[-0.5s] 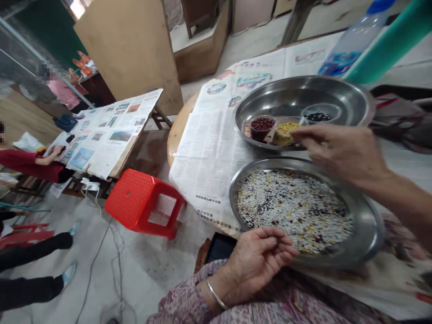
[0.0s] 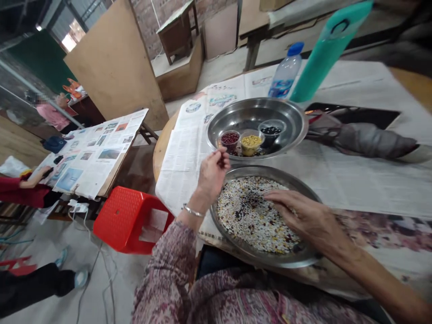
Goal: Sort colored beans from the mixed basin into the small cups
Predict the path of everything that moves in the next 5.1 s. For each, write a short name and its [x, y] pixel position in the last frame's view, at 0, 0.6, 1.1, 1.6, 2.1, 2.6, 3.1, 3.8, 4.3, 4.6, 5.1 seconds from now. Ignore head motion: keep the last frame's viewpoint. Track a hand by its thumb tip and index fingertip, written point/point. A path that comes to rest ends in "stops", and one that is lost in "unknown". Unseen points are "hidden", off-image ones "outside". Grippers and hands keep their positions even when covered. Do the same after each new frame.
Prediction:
mixed beans and grains: [255, 214] [255, 214] [255, 214] [260, 212] [263, 205] [269, 215] [261, 215] [260, 207] stops
left hand: [223, 152]/[228, 151] [217, 113]/[239, 120] [229, 120]/[238, 122] [246, 206]/[251, 193] [274, 234]/[291, 237] [263, 213]/[258, 199] [278, 209]/[278, 200] [246, 219]/[253, 219] [242, 179]/[247, 180] [227, 138]/[231, 138] [230, 132]/[232, 139]
right hand: [276, 203]/[262, 200] [283, 208]/[270, 204] [282, 208]/[270, 204] [264, 205]/[259, 199] [282, 216]/[273, 217] [286, 214]/[273, 207] [295, 213]/[285, 207] [248, 142]/[245, 142] [248, 139]/[246, 142] [250, 140]/[247, 143] [272, 197]/[265, 198]

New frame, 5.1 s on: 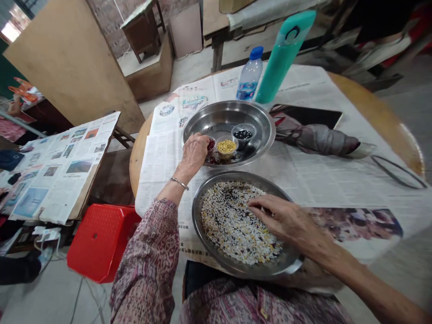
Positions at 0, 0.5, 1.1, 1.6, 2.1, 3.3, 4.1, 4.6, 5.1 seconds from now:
mixed beans and grains: [240, 221] [242, 210] [241, 222] [244, 226] [238, 212] [245, 220] [245, 220] [243, 211] [237, 211]
left hand: [205, 140]/[208, 146] [233, 239]/[232, 243] [230, 219]/[235, 221] [225, 209]/[232, 206] [241, 245]/[249, 241] [236, 237]/[240, 236] [237, 238]/[240, 237] [220, 235]/[233, 228] [231, 239]/[230, 221]
right hand: [251, 208]/[245, 208] [242, 224]/[238, 229] [252, 232]/[246, 235] [257, 205]/[249, 199] [255, 227]/[242, 225] [246, 131]/[247, 131] [238, 131]/[239, 131] [238, 242]/[237, 248] [240, 219]/[238, 218]

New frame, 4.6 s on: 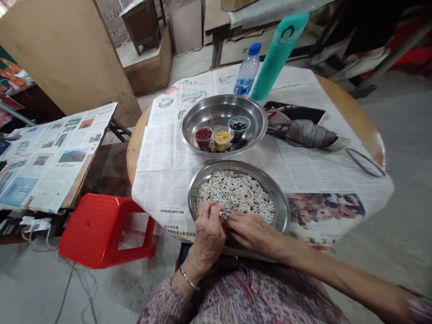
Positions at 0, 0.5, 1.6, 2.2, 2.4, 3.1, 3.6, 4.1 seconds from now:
left hand: [214, 217]/[226, 211] [224, 221]/[223, 204] [228, 193]/[222, 177] [243, 235]/[249, 233] [245, 215]/[255, 213] [240, 223]/[250, 222] [229, 189]/[234, 189] [241, 223]/[237, 220]
right hand: [230, 224]/[229, 229] [233, 204]/[231, 203] [267, 209]/[259, 208] stops

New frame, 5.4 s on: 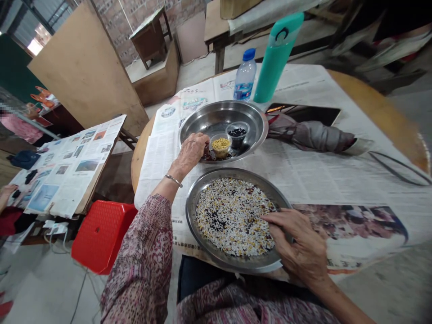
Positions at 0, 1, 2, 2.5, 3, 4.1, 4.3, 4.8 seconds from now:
left hand: [203, 142]/[209, 146] [201, 145]/[208, 146] [242, 231]/[255, 232] [255, 212]/[247, 186] [233, 225]/[240, 226] [205, 225]/[211, 224] [203, 225]/[208, 221] [207, 226]/[211, 225]
right hand: [271, 223]/[262, 221] [270, 223]/[261, 221] [271, 223]/[262, 222] [275, 223]/[265, 219] [279, 222]/[269, 216] [222, 193]/[221, 186] [205, 214]/[202, 203] [248, 242]/[249, 249]

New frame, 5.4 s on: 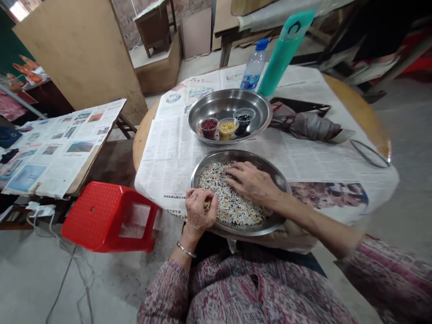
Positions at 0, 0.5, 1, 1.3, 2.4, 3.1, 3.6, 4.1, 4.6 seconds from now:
mixed beans and grains: [233, 194] [236, 186] [232, 192] [238, 187] [231, 190] [234, 193] stops
right hand: [227, 179]/[223, 175] [223, 207]/[217, 210] [240, 197]/[236, 193] [223, 206]/[213, 207] [236, 195]/[232, 197] [230, 123]/[228, 123] [223, 129]/[226, 127] [226, 167]/[225, 169] [222, 177]/[217, 179]

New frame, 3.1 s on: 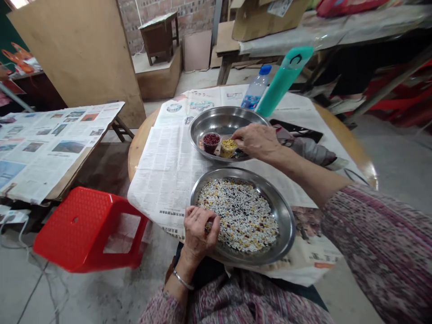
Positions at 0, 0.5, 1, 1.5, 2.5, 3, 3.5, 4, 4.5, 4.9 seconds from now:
right hand: [234, 139]/[231, 139] [225, 145]/[228, 143] [230, 186]/[228, 188] [223, 195]/[218, 197] [234, 225]/[231, 225] [237, 206]/[227, 203] [233, 228]/[229, 232] [233, 216]/[228, 215] [248, 221]/[236, 225] [215, 212]/[209, 205]

